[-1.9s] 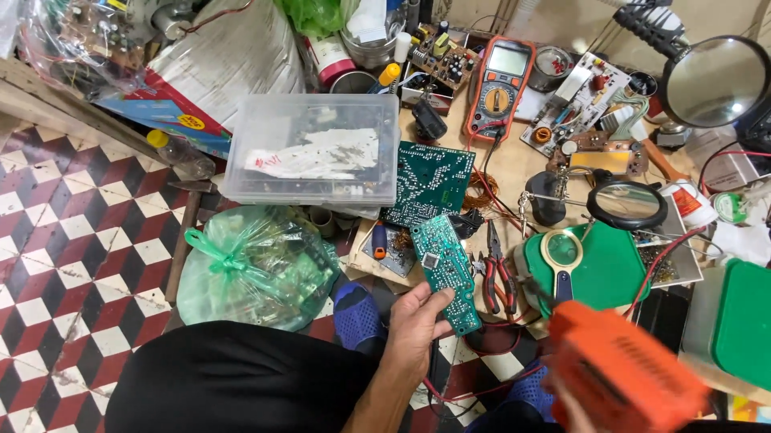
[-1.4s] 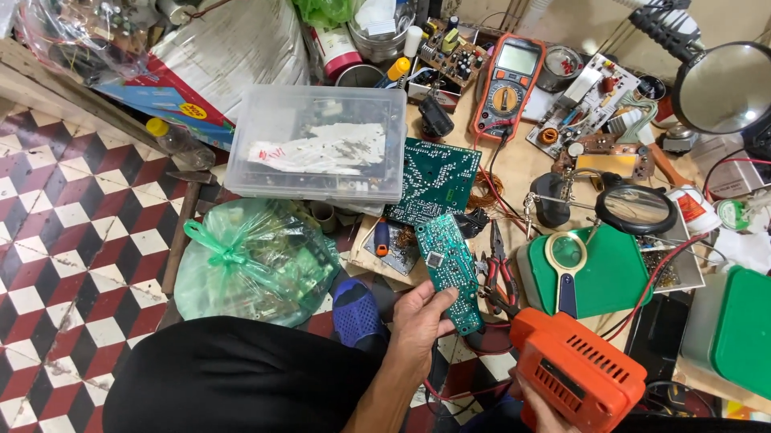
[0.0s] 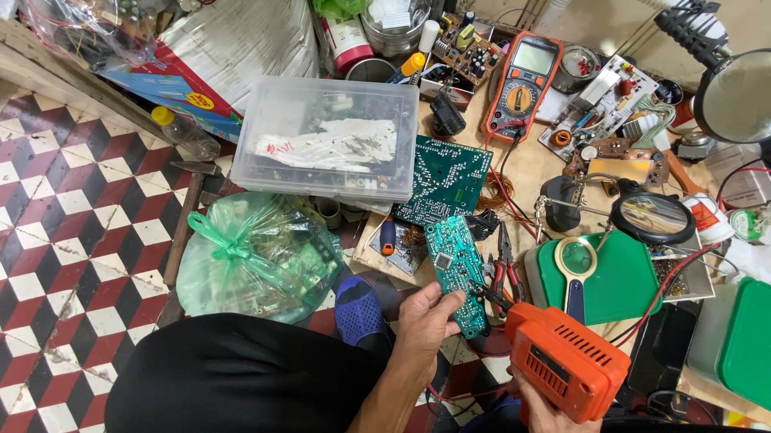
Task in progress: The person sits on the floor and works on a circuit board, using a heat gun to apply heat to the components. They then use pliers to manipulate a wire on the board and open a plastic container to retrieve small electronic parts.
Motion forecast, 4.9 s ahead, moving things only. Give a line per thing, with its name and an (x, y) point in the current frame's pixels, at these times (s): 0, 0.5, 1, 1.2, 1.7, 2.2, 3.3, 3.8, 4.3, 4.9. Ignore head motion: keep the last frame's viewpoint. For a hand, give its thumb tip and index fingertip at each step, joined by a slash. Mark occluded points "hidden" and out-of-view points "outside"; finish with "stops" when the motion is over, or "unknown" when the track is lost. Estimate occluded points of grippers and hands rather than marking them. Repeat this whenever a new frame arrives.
narrow green and brown circuit board: (457, 275) (456, 276) (456, 277) (457, 276) (456, 276) (457, 277) (454, 276) (472, 283) (479, 286) (489, 284)
orange soldering gun: (566, 360) (569, 365) (567, 364) (562, 365) (560, 363) (572, 364) (579, 365) (627, 372) (628, 374) (629, 379)
left hand: (463, 292)/(467, 281) (463, 292)/(465, 280) (465, 294)/(466, 279) (463, 293)/(466, 281) (463, 293)/(463, 281) (463, 294)/(461, 280) (457, 295)/(435, 280) (435, 301)/(445, 280) (438, 301)/(447, 278) (447, 301)/(455, 277)
right hand: (511, 369)/(581, 334) (515, 371)/(586, 344) (514, 373)/(586, 342) (511, 373)/(583, 341) (509, 371)/(575, 338) (511, 372)/(574, 340) (536, 359)/(541, 349) (567, 354)/(560, 346) (567, 356)/(639, 337) (571, 358)/(577, 341)

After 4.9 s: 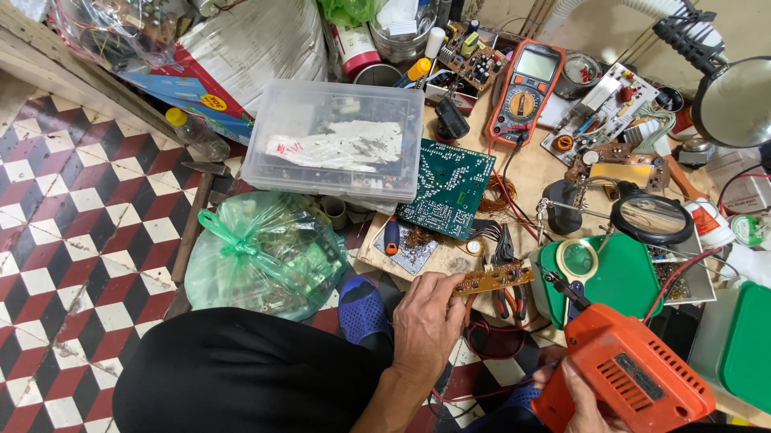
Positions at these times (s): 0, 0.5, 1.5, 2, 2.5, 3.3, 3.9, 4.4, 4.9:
narrow green and brown circuit board: (493, 279) (469, 264) (454, 274) stops
orange soldering gun: (630, 373) (617, 368) (569, 361) (574, 360) (575, 360) (566, 358) (563, 356) (563, 356) (578, 359)
left hand: (451, 295)/(460, 273) (453, 291)/(444, 277) (459, 290)/(446, 277) (461, 289)/(461, 279) (460, 289)/(463, 280) (460, 289)/(456, 278) (461, 290)/(446, 279) (462, 291)/(462, 281) (462, 290)/(463, 281)
right hand: (572, 352)/(579, 336) (555, 359)/(569, 342) (513, 368)/(589, 338) (516, 364)/(580, 331) (516, 363)/(579, 332) (512, 367)/(569, 334) (511, 364)/(561, 332) (510, 363)/(573, 332) (522, 363)/(582, 336)

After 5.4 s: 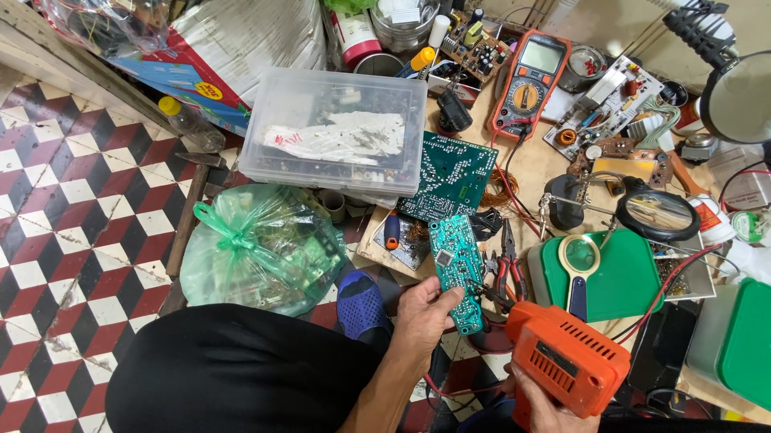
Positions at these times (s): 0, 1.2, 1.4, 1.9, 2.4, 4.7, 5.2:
orange soldering gun: (567, 357) (566, 357) (572, 356) (567, 356) (566, 355) outside outside
left hand: (461, 288)/(459, 278) (463, 288)/(441, 277) (462, 289)/(443, 276) (462, 289)/(466, 280) (463, 290)/(440, 277) unknown
right hand: (512, 365)/(583, 329) (513, 361)/(573, 332) (518, 361)/(574, 329) (514, 359)/(577, 330) (513, 360)/(567, 332) (743, 331)/(745, 350) outside

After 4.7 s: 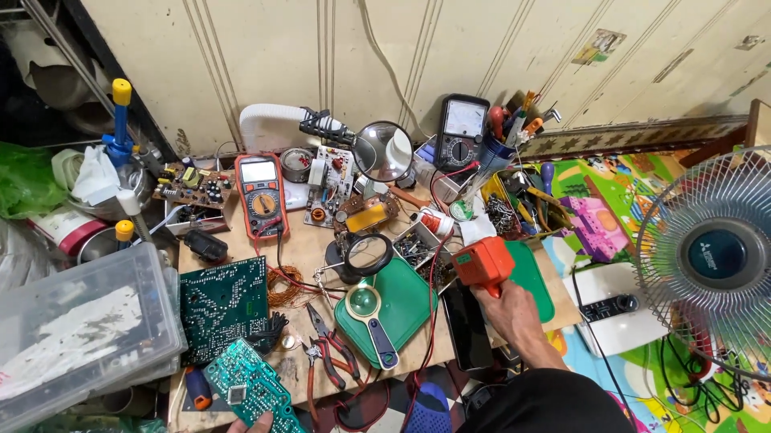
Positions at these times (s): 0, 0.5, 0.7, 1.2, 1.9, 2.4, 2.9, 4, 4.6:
narrow green and brown circuit board: hidden hidden hidden (266, 372) (277, 390) (277, 396) (283, 394) (286, 393) (273, 388)
orange soldering gun: (484, 263) (544, 276) (533, 276) (524, 279) stops
right hand: (475, 290)/(487, 301) (532, 282)/(527, 289) (524, 281)/(517, 284) (532, 276)/(537, 283) (304, 376)/(313, 352) (320, 384)/(329, 353) (316, 388)/(326, 357) stops

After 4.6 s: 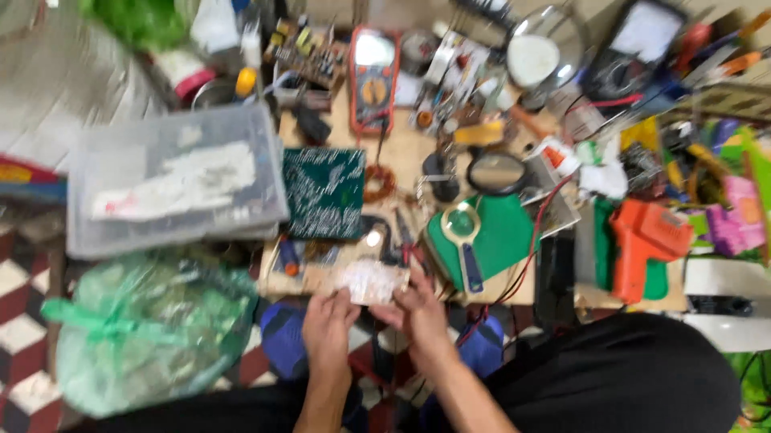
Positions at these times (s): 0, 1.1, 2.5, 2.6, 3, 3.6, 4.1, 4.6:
narrow green and brown circuit board: (358, 281) (335, 283) (329, 290) stops
red multimeter probe: hidden (389, 359) (374, 282) (373, 281) (378, 279) (378, 280) (387, 284) (391, 287)
black multimeter probe: hidden hidden (360, 301) (361, 301) (364, 302) (369, 302) (379, 306) (382, 306)
left hand: (343, 292)/(341, 293) (302, 293)/(296, 285) (359, 300)/(356, 298) (360, 299)/(357, 297) (365, 302)/(362, 299) (370, 301)/(366, 299) (379, 303)/(375, 302) (384, 301)/(379, 301)
right hand: (400, 294)/(410, 272) (397, 381)/(398, 373) (389, 285)/(382, 277) (389, 285)/(382, 276) (395, 283)/(386, 275) (396, 284)/(387, 276) (404, 290)/(396, 279) (407, 293)/(399, 284)

